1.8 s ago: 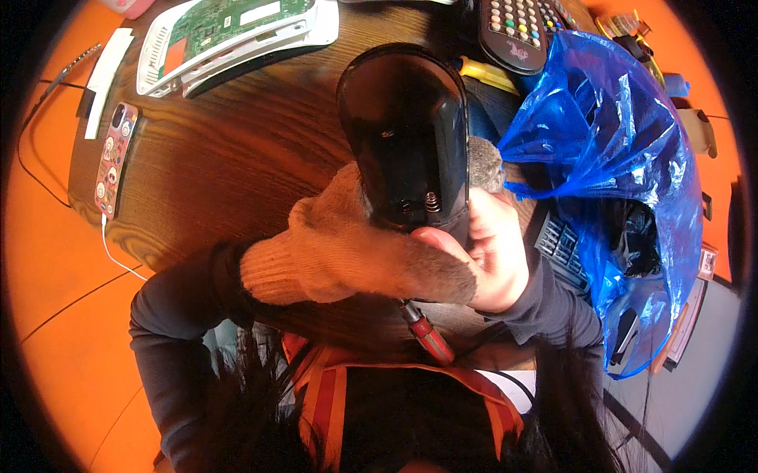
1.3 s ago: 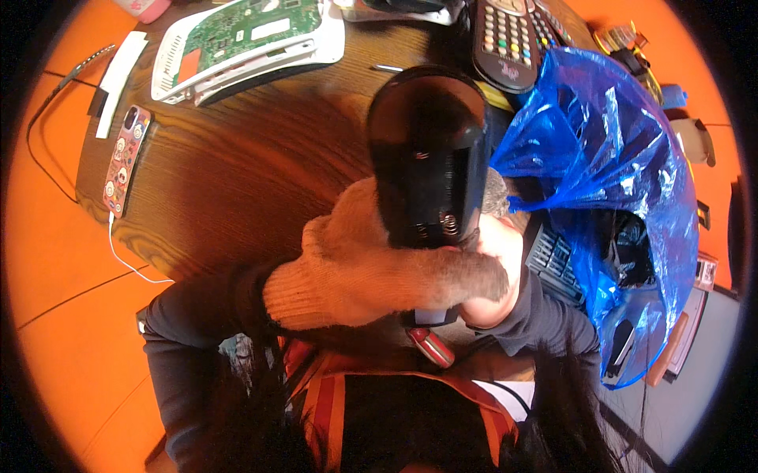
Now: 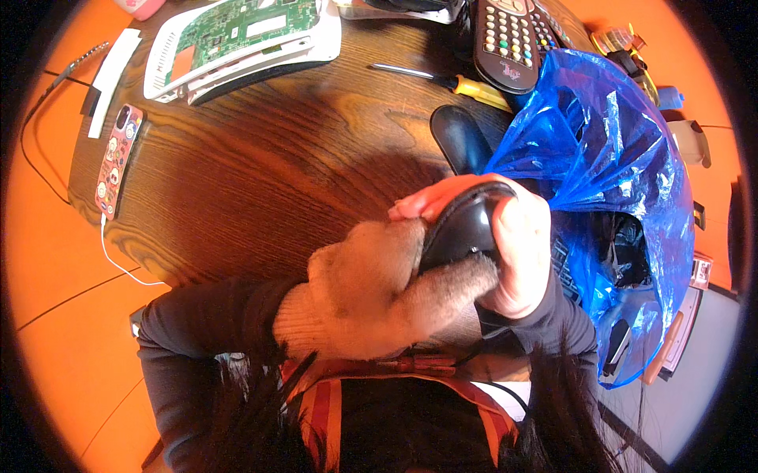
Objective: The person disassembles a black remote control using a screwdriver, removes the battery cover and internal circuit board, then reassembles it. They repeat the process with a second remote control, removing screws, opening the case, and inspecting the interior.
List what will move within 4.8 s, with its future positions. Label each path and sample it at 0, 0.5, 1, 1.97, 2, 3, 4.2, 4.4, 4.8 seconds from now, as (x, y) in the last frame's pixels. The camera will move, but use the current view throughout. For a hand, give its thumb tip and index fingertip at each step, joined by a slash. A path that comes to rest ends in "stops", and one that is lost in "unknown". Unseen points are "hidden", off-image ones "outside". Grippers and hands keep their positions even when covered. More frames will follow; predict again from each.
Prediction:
long black remote control: (441, 251) (453, 220) (447, 219) (449, 209) (449, 199) (391, 215) (399, 237) (388, 229) (339, 237)
left hand: (442, 315)/(496, 279) (475, 263)/(473, 240) (472, 264)/(480, 236) (444, 252)/(446, 185) (435, 255)/(437, 175) (371, 252)/(355, 198) (356, 270)/(338, 204) (356, 266)/(346, 199) (316, 276)/(317, 197)
right hand: (485, 208)/(423, 202) (586, 126)/(494, 89) (477, 192)/(458, 114) (510, 197)/(533, 112) (514, 193)/(546, 115) (442, 230)/(451, 183) (425, 246)/(410, 211) (420, 232)/(403, 202) (409, 229)/(402, 197)

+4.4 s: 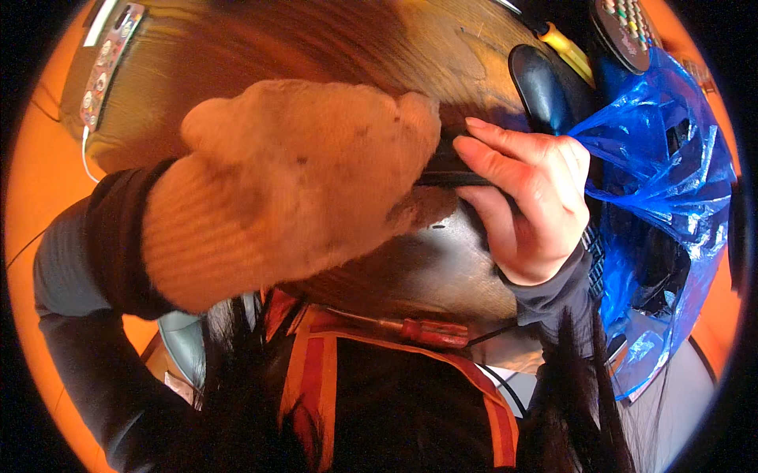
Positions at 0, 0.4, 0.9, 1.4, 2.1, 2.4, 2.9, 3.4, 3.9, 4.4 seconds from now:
long black remote control: (438, 171) (378, 169) (388, 189) (365, 199) (354, 223) (362, 230) (395, 195) (439, 224) (449, 230) (463, 210)
left hand: (386, 208)/(391, 121) (338, 217)/(359, 111) (340, 225)/(328, 146) (326, 248)/(350, 160) (340, 251)/(367, 184) (342, 261)/(370, 192) (324, 225)/(357, 145) (395, 250)/(441, 170) (403, 240)/(444, 185) (412, 226)/(466, 163)
right hand: (472, 184)/(469, 144) (465, 179)/(471, 138) (461, 206)/(457, 169) (454, 229)/(451, 172) (412, 231)/(395, 198) (412, 241)/(393, 199) (505, 220)/(505, 180) (457, 245)/(466, 197) (453, 246)/(463, 209) (492, 232)/(498, 178)

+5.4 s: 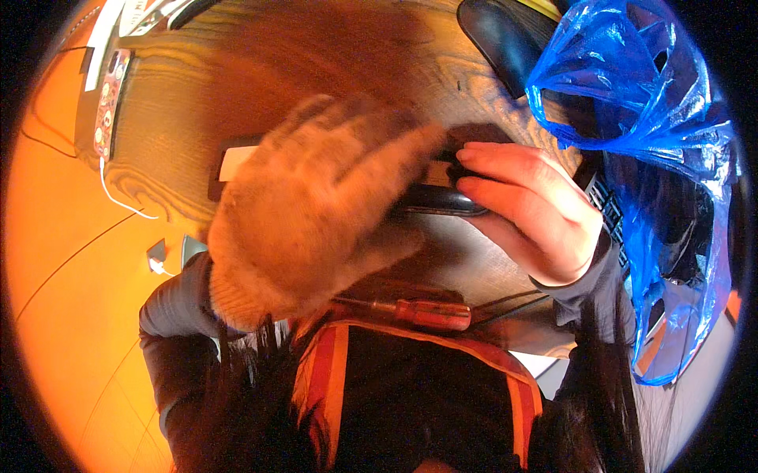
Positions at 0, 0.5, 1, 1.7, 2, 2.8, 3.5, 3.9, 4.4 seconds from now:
long black remote control: (417, 197) (389, 186) (407, 188) (409, 187) (359, 180) (367, 200) (309, 189) (296, 181) (210, 18)
left hand: (388, 217)/(430, 126) (363, 187)/(399, 80) (376, 217)/(404, 135) (384, 217)/(411, 146) (316, 214)/(325, 139) (344, 229)/(356, 164) (299, 225)/(285, 161) (278, 218)/(224, 134) (124, 4)/outside
right hand: (478, 221)/(471, 187) (464, 242)/(460, 159) (479, 209)/(466, 169) (452, 204)/(460, 174) (469, 199)/(465, 168) (405, 206)/(395, 175) (396, 186)/(410, 160) (412, 184)/(408, 142) (501, 48)/outside

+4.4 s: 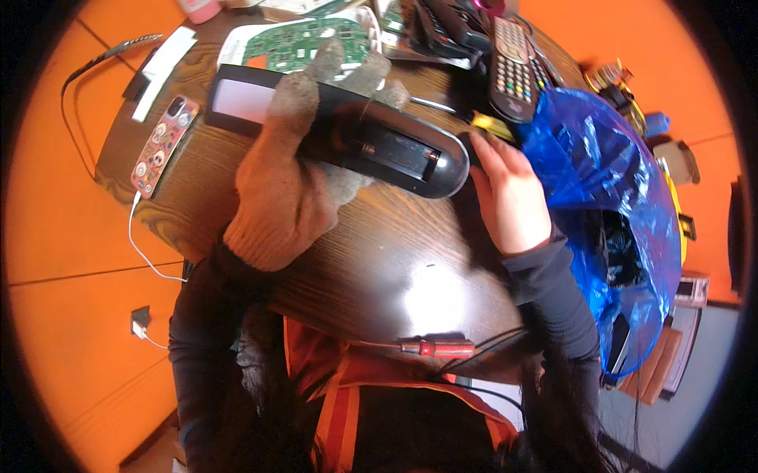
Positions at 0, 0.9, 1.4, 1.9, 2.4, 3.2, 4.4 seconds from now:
long black remote control: (338, 128) (353, 145) (356, 144) (357, 140) (366, 148) (350, 146) (350, 134)
glossy rounded black battery cover: (469, 148) (484, 195) (473, 153) (450, 172) (436, 186) (467, 193) (431, 195)
left hand: (291, 80)/(353, 61) (306, 97)/(361, 92) (324, 109)/(362, 103) (320, 108)/(358, 94) (357, 123)/(376, 90) (303, 104)/(351, 108) (372, 156)/(395, 125)
right hand: (474, 167)/(475, 134) (474, 215)/(481, 173) (527, 156)/(505, 137) (482, 183)/(486, 193) (464, 204)/(476, 185) (507, 203)/(510, 173) (451, 219)/(449, 179)

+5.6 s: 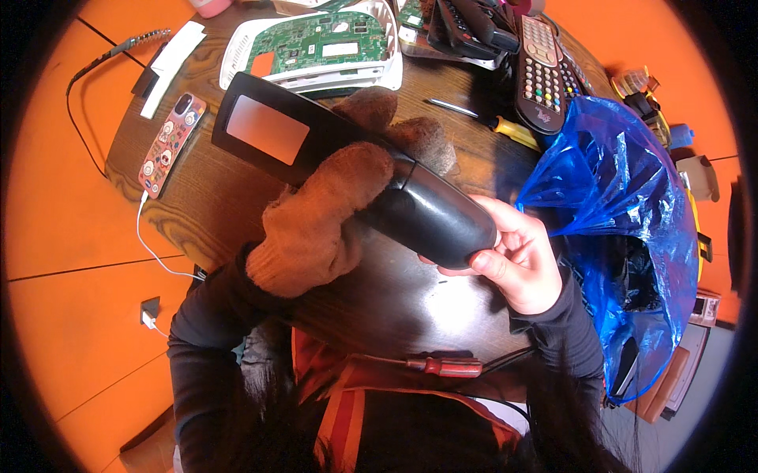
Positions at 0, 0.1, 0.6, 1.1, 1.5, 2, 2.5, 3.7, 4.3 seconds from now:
long black remote control: (349, 148) (342, 152) (437, 242) (488, 232) (476, 208) (484, 242) (477, 239) (585, 199) (550, 71)
glossy rounded black battery cover: (441, 215) (441, 218) (521, 200) (531, 185) (526, 178) (535, 213) (520, 203) (656, 269) hidden
red-handled screwdriver: (424, 365) (424, 365) (424, 365) (424, 365) (424, 365) (424, 365) (424, 365) (424, 365) (456, 309)
left hand: (363, 147)/(386, 103) (376, 165)/(394, 115) (404, 232)/(472, 205) (459, 299)/(457, 292) (443, 273)/(448, 241) (444, 302)/(447, 281) (457, 306)/(449, 292) (429, 215)/(391, 107) (434, 329)/(467, 281)
right hand: (466, 265)/(448, 192) (466, 270)/(449, 198) (575, 190)/(544, 133) (557, 179)/(565, 116) (512, 217)/(566, 114) (579, 213)/(547, 150) (520, 202)/(554, 136) (632, 296)/(692, 239) (560, 133)/(565, 109)

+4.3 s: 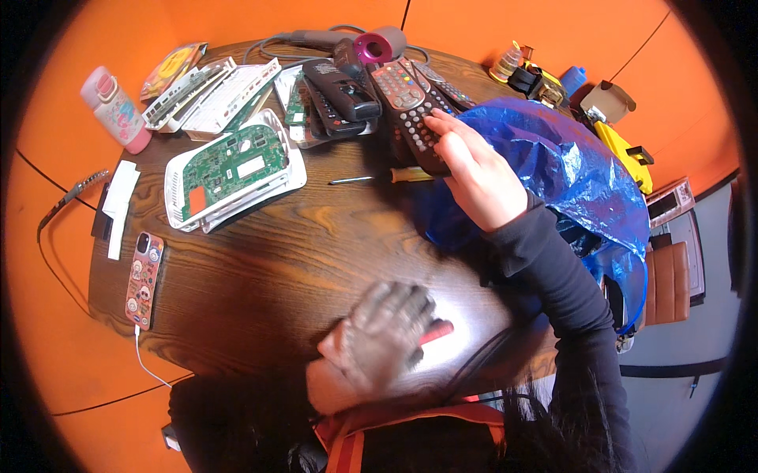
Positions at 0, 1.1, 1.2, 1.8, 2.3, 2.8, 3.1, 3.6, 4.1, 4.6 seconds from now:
red-handled screwdriver: (426, 335) (299, 222) stops
blue plastic bag: (563, 177) (576, 183) (573, 190) (531, 176) (538, 187) stops
short matte black remote control: hidden hidden hidden hidden hidden (562, 300) (427, 334) (403, 276) (412, 279) (396, 277)
matte black battery cover: hidden hidden hidden hidden hidden (607, 303) (453, 307) (417, 244) (422, 249) (411, 254)
left hand: (418, 358)/(426, 308) (457, 315)/(499, 270) (449, 326)/(485, 274) (436, 327)/(451, 273) (421, 315)/(430, 259) (439, 307)/(455, 242) (396, 364)/(400, 331) (423, 311)/(420, 304) (429, 317)/(429, 306) (404, 309)/(395, 298)
right hand: (440, 160)/(436, 139) (586, 144)/(584, 131) (560, 185)/(550, 162) (510, 148)/(514, 144) (535, 170)/(534, 154) (578, 339)/(610, 265) (459, 335)/(430, 299) (403, 293)/(403, 200) (400, 287)/(408, 211) (424, 270)/(415, 217)

